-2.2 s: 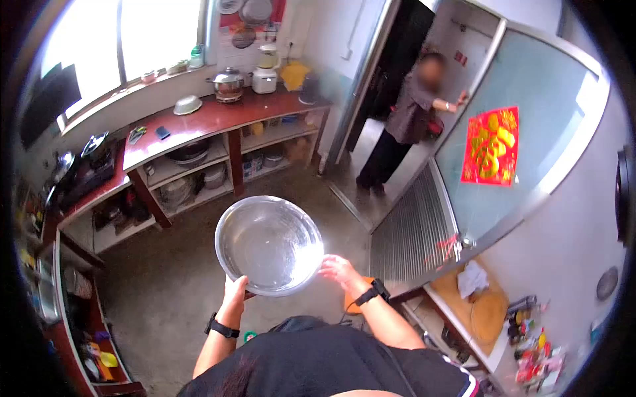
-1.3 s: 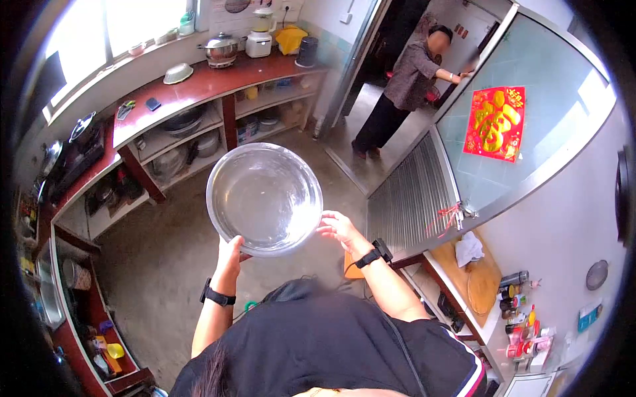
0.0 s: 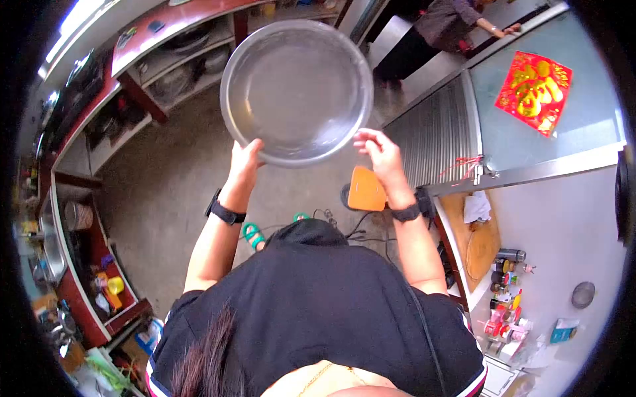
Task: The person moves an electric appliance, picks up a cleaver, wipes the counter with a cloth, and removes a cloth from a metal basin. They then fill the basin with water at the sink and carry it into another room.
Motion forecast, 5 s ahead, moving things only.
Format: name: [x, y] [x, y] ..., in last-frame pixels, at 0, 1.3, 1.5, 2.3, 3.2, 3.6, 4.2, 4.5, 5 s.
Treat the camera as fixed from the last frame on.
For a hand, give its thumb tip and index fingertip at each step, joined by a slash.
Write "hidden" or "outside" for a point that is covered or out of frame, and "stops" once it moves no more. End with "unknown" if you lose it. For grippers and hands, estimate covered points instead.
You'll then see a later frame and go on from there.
large stainless steel basin: [296, 92] [265, 132] [249, 130] [182, 138] [122, 112] [116, 109] [80, 142] [56, 173] [39, 214]
left hand: [260, 143]/[254, 134] [235, 173]/[235, 162] [221, 172]/[220, 162] [163, 186]/[163, 175] [113, 148]/[112, 144] [103, 139]/[101, 139] [72, 171]/[71, 172] [56, 198]/[56, 200] [45, 229]/[45, 231]
right hand: [367, 141]/[361, 132] [296, 154]/[290, 143] [279, 154]/[273, 142] [201, 123]/[188, 108] [158, 114]/[159, 111] [142, 108]/[143, 106] [100, 142]/[103, 140] [70, 168]/[72, 168] [46, 194]/[45, 197]

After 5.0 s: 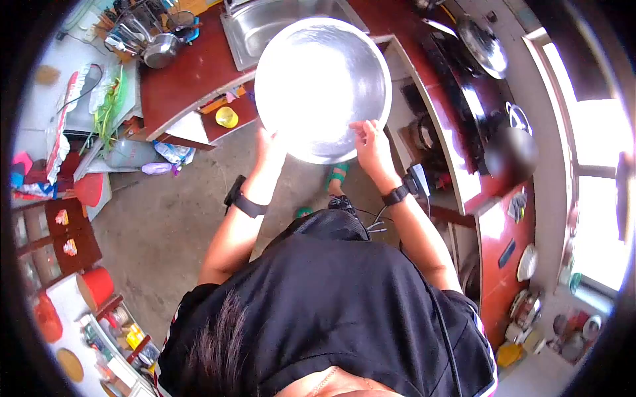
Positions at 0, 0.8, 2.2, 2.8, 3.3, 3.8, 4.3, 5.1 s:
large stainless steel basin: [323, 90] outside [225, 26] [297, 10] [305, 6] [300, 11] [288, 15] [298, 17]
left hand: [286, 123]/[284, 112] outside [236, 47]/[225, 55] [287, 25]/[285, 29] [290, 19]/[290, 23] [285, 23]/[283, 29] [274, 30]/[270, 37] [270, 22]/[271, 29]
right hand: [361, 134]/[355, 127] [353, 17]/[349, 18] outside outside outside [295, 6]/outside [308, 6]/outside [315, 1]/[320, 2]

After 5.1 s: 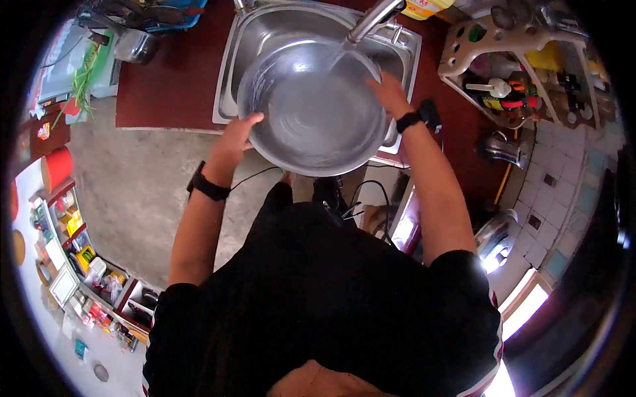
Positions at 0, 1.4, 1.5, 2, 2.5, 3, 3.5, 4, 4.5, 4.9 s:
large stainless steel basin: [314, 107] [300, 78] [302, 79] [298, 89] [302, 88] [296, 87] [294, 79] [328, 103] [298, 66] [293, 57]
left hand: [259, 117]/[263, 116] [278, 126]/[271, 120] [267, 121]/[262, 115] [244, 126]/[246, 118] [249, 112]/[255, 115] [258, 129]/[257, 119] [272, 126]/[261, 109] [288, 138]/[290, 132] [267, 108]/[242, 82] [272, 110]/[243, 68]
right hand: [366, 81]/[375, 79] [349, 111]/[376, 91] [360, 102]/[379, 80] [361, 84]/[375, 72] [361, 96]/[366, 85] [347, 105]/[365, 101] [345, 97]/[356, 75] [297, 107]/[293, 88] [346, 118]/[345, 107] [350, 93]/[344, 92]

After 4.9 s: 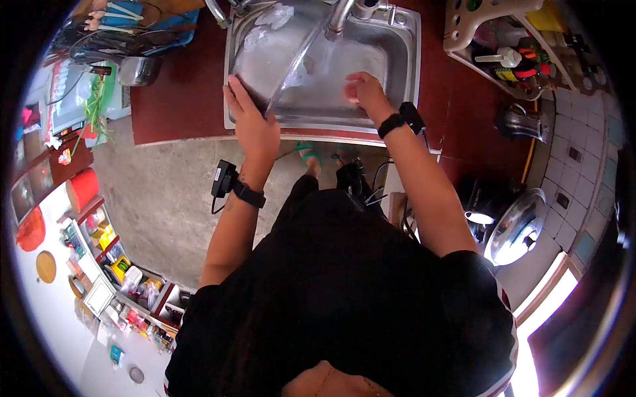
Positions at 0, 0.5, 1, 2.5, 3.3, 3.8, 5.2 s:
large stainless steel basin: [278, 58] [276, 59] [299, 90] [320, 100] [309, 100] [306, 101] [304, 81]
left hand: [269, 111]/[231, 78] [266, 114]/[224, 89] [276, 131]/[273, 122] [282, 137]/[291, 133] [277, 136]/[286, 136] [276, 137]/[283, 134] [270, 114]/[276, 113]
right hand: [352, 82]/[346, 82] [362, 65]/[355, 56] [393, 36]/[393, 30] [386, 33]/[388, 20] [387, 30]/[384, 22] [386, 29]/[384, 20] [396, 25]/[393, 25]

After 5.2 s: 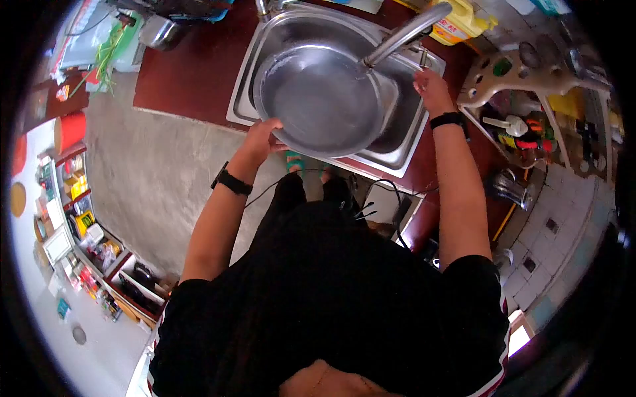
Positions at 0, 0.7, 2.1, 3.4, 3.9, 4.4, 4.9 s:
large stainless steel basin: [320, 99] [321, 84] [312, 102] [294, 114] [282, 98] [304, 176] [300, 350]
left hand: [279, 122]/[284, 122] [278, 109]/[286, 101] [265, 119]/[281, 105] [265, 104]/[275, 80] [246, 92]/[243, 81] [261, 158]/[265, 157] [291, 344]/[294, 340]
right hand: [422, 70]/[419, 69] [364, 138]/[368, 132] [211, 306]/[210, 303] [227, 299]/[228, 293] [211, 300]/[215, 297] [192, 300]/[191, 301] [220, 349]/[224, 349]

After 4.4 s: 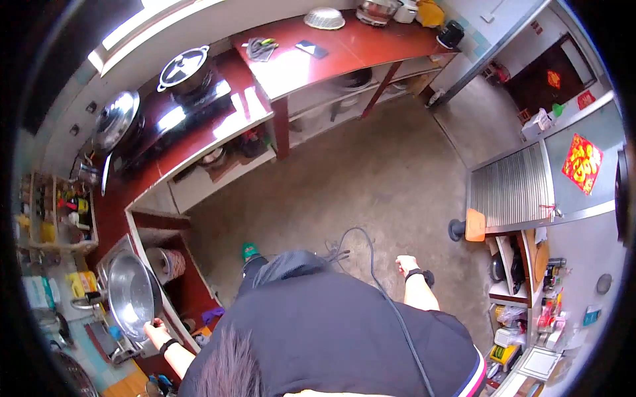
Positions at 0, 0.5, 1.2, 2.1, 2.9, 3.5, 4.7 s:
large stainless steel basin: [133, 295] [266, 131] [472, 105] [508, 86] [521, 85] [528, 86] [535, 83]
left hand: [144, 319]/[144, 318] [239, 164]/[241, 162] [456, 100]/[454, 103] [500, 83]/[499, 84] [517, 83]/[516, 85] [523, 83]/[523, 83] [532, 80]/[531, 81]
right hand: [397, 260]/[398, 261] [429, 176]/[427, 171] [483, 114]/[485, 104] [518, 86]/[518, 82] [528, 89]/[527, 85] [536, 88]/[536, 86] [541, 84]/[540, 83]

